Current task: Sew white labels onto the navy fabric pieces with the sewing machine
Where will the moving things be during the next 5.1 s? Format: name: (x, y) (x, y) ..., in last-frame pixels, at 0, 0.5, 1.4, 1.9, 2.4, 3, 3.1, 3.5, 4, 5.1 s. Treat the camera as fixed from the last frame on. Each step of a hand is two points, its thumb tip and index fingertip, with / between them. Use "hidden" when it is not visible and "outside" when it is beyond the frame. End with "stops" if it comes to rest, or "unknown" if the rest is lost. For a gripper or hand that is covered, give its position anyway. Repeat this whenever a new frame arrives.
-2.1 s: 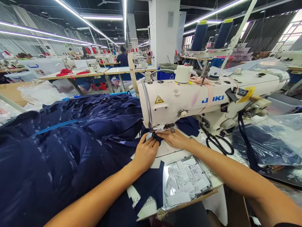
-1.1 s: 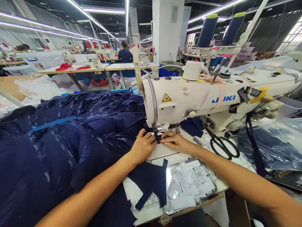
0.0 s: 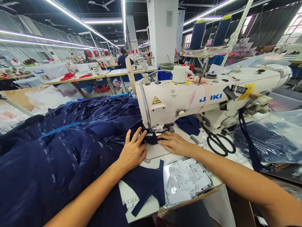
navy fabric piece: (149, 139) (150, 136) (150, 135) (147, 133) (151, 135) (152, 135) (152, 136) (153, 135) (149, 132) hidden
navy fabric piece: (149, 180) (149, 180) (149, 180) (149, 180) (149, 180) (149, 180) (149, 180) (149, 180) (149, 180) (157, 184)
left hand: (147, 150)/(147, 146) (149, 148)/(155, 144) (146, 145)/(155, 141) (148, 141)/(146, 143) (148, 138)/(151, 133) (148, 138)/(150, 134) (148, 137)/(150, 134) (148, 135)/(151, 132) (146, 136)/(147, 136) (137, 169)/(141, 172)
right hand: (162, 145)/(157, 144) (162, 145)/(157, 144) (159, 148)/(156, 138) (158, 143)/(157, 133) (167, 145)/(165, 144) (167, 144)/(164, 144) (166, 144)/(163, 144) (165, 143)/(162, 143) (169, 138)/(165, 137) (187, 146)/(187, 148)

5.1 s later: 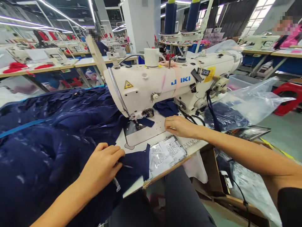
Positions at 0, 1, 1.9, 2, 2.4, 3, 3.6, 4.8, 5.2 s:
navy fabric piece: (134, 164) (134, 141) (136, 146) (136, 146) (137, 147) (137, 131) (133, 133) stops
white label: hidden (165, 135) (136, 140) (136, 140) (137, 140) hidden hidden hidden hidden
small navy fabric tab: hidden hidden hidden hidden hidden (163, 110) (151, 128) (140, 133) (141, 134)
left hand: (117, 157)/(122, 159) (138, 132)/(136, 134) (142, 137)/(141, 140) (142, 138)/(141, 139) (144, 138)/(142, 138) (140, 132)/(140, 135) (135, 136)/(134, 140) (136, 136)/(137, 136) (136, 137)/(136, 138)
right hand: (165, 129)/(166, 131) (164, 136)/(163, 139) (139, 132)/(141, 133) (139, 132)/(141, 134) (140, 134)/(141, 135) (167, 114)/(166, 114) (152, 134)/(152, 129) (141, 131)/(143, 135) (141, 133)/(139, 136)

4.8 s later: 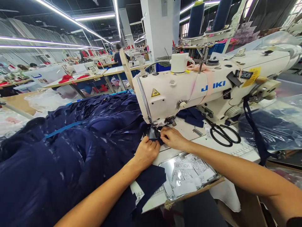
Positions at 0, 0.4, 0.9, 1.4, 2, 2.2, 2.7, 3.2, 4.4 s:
navy fabric piece: (154, 139) (155, 139) (156, 139) (156, 139) (156, 136) (156, 136) (155, 134) (156, 133) (152, 131)
small navy fabric tab: (160, 139) (162, 140) (160, 140) (161, 141) (162, 138) (162, 138) (162, 136) (161, 134) (158, 133)
left hand: (157, 143)/(157, 143) (157, 143)/(157, 145) (155, 147)/(153, 149) (159, 147)/(161, 147) (159, 144)/(161, 144) (159, 143)/(161, 144) (159, 140)/(160, 142) (159, 139)/(161, 139) (153, 136)/(155, 135)
right hand: (162, 137)/(163, 141) (162, 139)/(160, 142) (165, 144)/(161, 144) (166, 138)/(160, 137) (167, 135)/(159, 134) (167, 135)/(158, 134) (166, 132)/(158, 132) (165, 130)/(158, 131) (163, 137)/(158, 137)

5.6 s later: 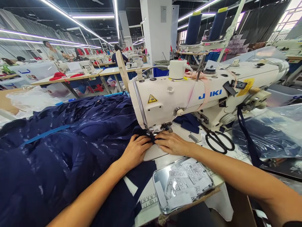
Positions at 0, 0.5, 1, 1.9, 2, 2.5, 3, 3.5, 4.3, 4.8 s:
navy fabric piece: (148, 137) (147, 136) (143, 134) (148, 135) (148, 135) (149, 136) (138, 130) hidden hidden hidden
navy fabric piece: (143, 173) (143, 173) (143, 173) (143, 173) (143, 173) (143, 173) (150, 160) (162, 147) hidden hidden
white label: hidden hidden hidden hidden hidden hidden hidden hidden (180, 150) (148, 160)
small navy fabric tab: (153, 139) (152, 138) (153, 137) (156, 137) (156, 137) (157, 139) (161, 136) (165, 133) stops
left hand: (145, 148)/(154, 145) (144, 143)/(152, 141) (148, 142)/(145, 145) (145, 140)/(148, 135) (145, 139)/(148, 134) (146, 137)/(147, 136) (144, 152)/(145, 149) (156, 145)/(155, 142) (160, 149)/(158, 153) (156, 152)/(154, 158)
right hand: (159, 147)/(154, 144) (157, 150)/(154, 138) (155, 144)/(155, 133) (158, 146)/(160, 144) (157, 147)/(160, 143) (155, 149)/(157, 141) (163, 137)/(160, 134) (172, 139)/(172, 137) (185, 152)/(182, 155) (161, 156)/(152, 152)

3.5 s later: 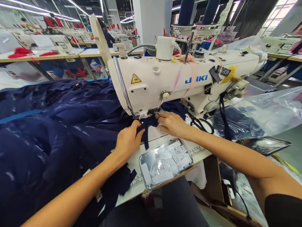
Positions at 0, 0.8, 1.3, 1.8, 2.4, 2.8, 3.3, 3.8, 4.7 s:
navy fabric piece: (143, 129) (122, 163) hidden hidden hidden hidden (136, 137) (122, 141) (132, 133)
white label: hidden (164, 135) (132, 145) (134, 145) (135, 141) hidden hidden hidden hidden
small navy fabric tab: hidden hidden hidden hidden hidden (169, 109) (164, 113) (145, 131) (144, 133)
left hand: (142, 132)/(141, 130) (144, 134)/(143, 139) (139, 136)/(137, 143) (142, 138)/(141, 141) (142, 139)/(141, 139) (126, 130)/(128, 130) (140, 139)/(138, 142) (135, 139)/(134, 146) (139, 137)/(140, 137)
right hand: (158, 126)/(159, 125) (168, 136)/(165, 139) (145, 141)/(136, 138) (139, 135)/(141, 137) (139, 134)/(143, 137) (167, 122)/(166, 120) (167, 119)/(165, 120) (144, 133)/(146, 130) (145, 131)/(146, 135)

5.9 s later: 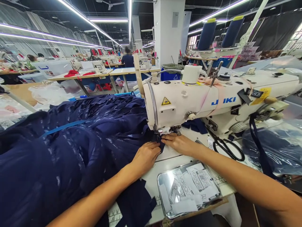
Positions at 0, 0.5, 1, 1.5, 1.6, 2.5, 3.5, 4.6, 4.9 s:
navy fabric piece: (156, 141) (157, 141) (157, 140) (152, 139) (152, 139) (156, 138) (155, 138) (152, 136) (149, 134)
small navy fabric tab: (161, 145) (163, 145) (163, 143) (160, 140) (159, 139) (161, 140) (159, 140) hidden hidden
left hand: (158, 152)/(161, 154) (160, 150)/(161, 152) (159, 146)/(161, 148) (143, 143)/(150, 140) (141, 140)/(148, 137) (158, 143)/(158, 145) (151, 147)/(159, 146) (153, 142)/(153, 141) (150, 142)/(152, 137)
right hand: (169, 144)/(160, 142) (168, 142)/(161, 140) (168, 139)/(160, 138) (165, 148)/(161, 143) (164, 150)/(160, 143) (166, 144)/(160, 145) (165, 148)/(161, 146) (162, 145)/(159, 135) (162, 150)/(164, 140)

